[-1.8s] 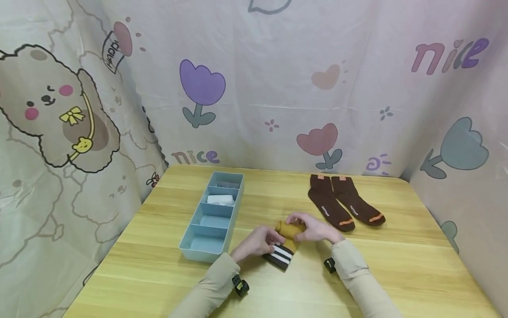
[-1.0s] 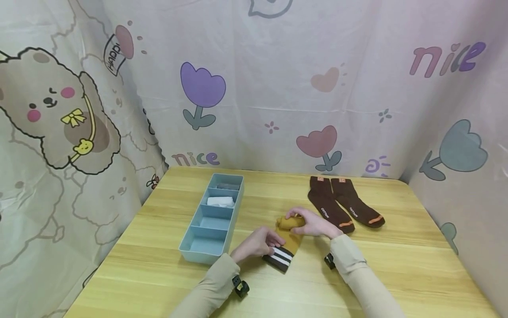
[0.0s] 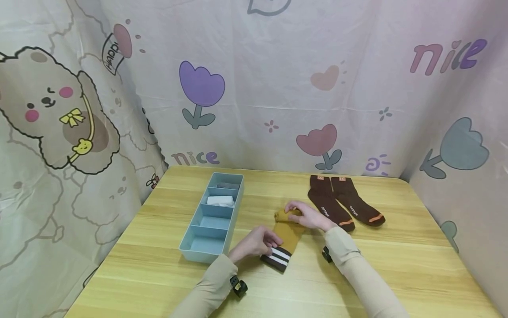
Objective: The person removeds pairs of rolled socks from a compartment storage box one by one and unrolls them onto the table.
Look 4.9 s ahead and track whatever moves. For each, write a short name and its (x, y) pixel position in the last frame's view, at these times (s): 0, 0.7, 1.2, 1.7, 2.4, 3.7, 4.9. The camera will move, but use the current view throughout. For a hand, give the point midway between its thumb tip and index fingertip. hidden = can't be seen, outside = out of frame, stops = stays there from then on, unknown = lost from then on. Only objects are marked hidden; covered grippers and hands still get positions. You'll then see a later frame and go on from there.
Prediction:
mustard yellow sock with striped cuff: (287, 236) (286, 233) (287, 231) (287, 229) (287, 228) (287, 225) (276, 223)
left hand: (269, 253) (267, 255) (267, 254) (266, 255) (266, 255) (266, 255) (252, 240)
right hand: (282, 218) (281, 207) (280, 209) (281, 200) (283, 197) (277, 196) (285, 207)

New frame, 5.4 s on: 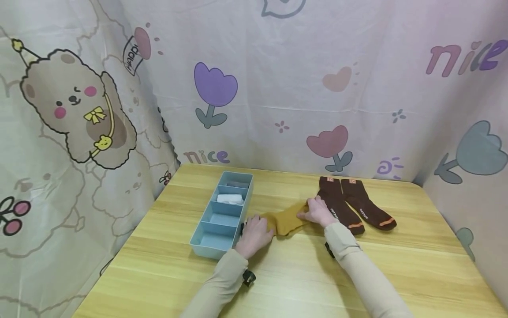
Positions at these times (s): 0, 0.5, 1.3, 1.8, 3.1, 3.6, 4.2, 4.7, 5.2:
mustard yellow sock with striped cuff: (286, 220) (288, 218) (290, 217) (287, 216) (282, 210) (282, 210) (281, 208) stops
left hand: (263, 235) (266, 220) (273, 207) (273, 201) (268, 189) (268, 188) stops
right hand: (299, 215) (305, 224) (305, 225) (304, 227) (292, 226) (290, 225) (287, 223) stops

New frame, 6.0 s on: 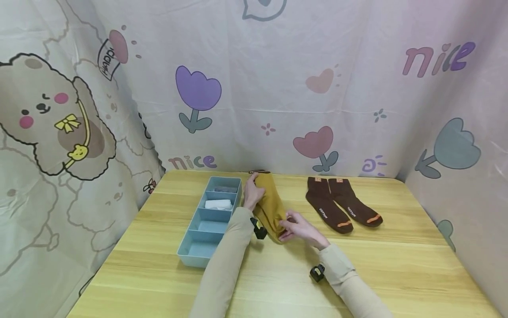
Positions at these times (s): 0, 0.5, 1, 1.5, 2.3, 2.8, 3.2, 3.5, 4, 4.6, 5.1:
mustard yellow sock with striped cuff: (271, 204) (282, 200) (291, 200) stops
left hand: (255, 183) (265, 180) (274, 184) (275, 191) (277, 194) (278, 198) (277, 196) (277, 197) (278, 196) (273, 199) (252, 199)
right hand: (278, 225) (292, 220) (302, 219) (306, 219) (309, 213) (295, 224) (296, 225) (297, 224) (299, 221) (305, 216) (303, 207)

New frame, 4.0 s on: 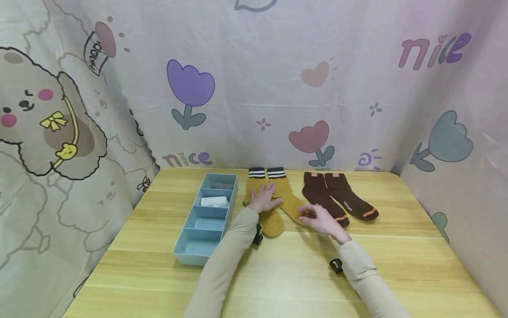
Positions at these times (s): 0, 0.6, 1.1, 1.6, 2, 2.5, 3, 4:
left hand: (274, 192) (270, 196) (248, 196) (190, 209) (184, 218) (182, 221) (183, 227) (182, 231)
right hand: (295, 218) (302, 212) (300, 203) (292, 204) (289, 206) (272, 209) (238, 204) (201, 211)

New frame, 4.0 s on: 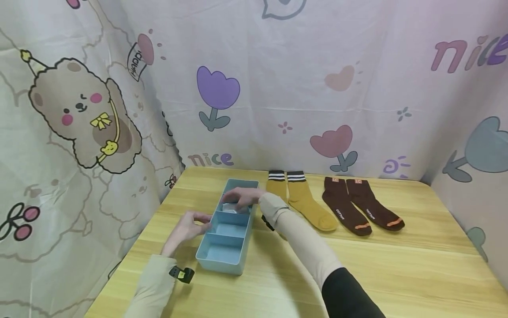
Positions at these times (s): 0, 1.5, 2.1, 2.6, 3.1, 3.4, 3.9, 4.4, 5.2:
pair of white ankle socks: (232, 208) (238, 208) (280, 239) (302, 270) (303, 271) (304, 271) (306, 273) stops
left hand: (205, 226) (213, 214) (268, 235) (288, 267) (286, 267) (292, 270) (296, 285) stops
right hand: (222, 208) (231, 203) (278, 232) (300, 265) (309, 269) (311, 268) (311, 271) (311, 266) (311, 257)

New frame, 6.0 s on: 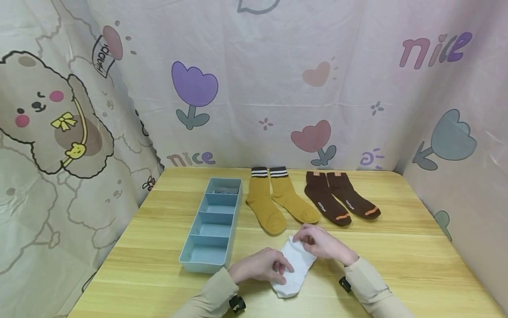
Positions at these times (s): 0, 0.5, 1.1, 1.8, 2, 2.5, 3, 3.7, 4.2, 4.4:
pair of white ankle socks: (297, 267) (297, 268) (297, 267) (291, 267) (288, 266) (282, 267) (278, 265) (273, 263) stops
left hand: (284, 282) (282, 284) (282, 284) (273, 279) (270, 275) (258, 266) (260, 252) (256, 250) (252, 250) (250, 252)
right hand: (296, 246) (297, 250) (301, 243) (305, 250) (305, 253) (300, 270) (292, 270) (286, 279) (283, 283) (282, 282)

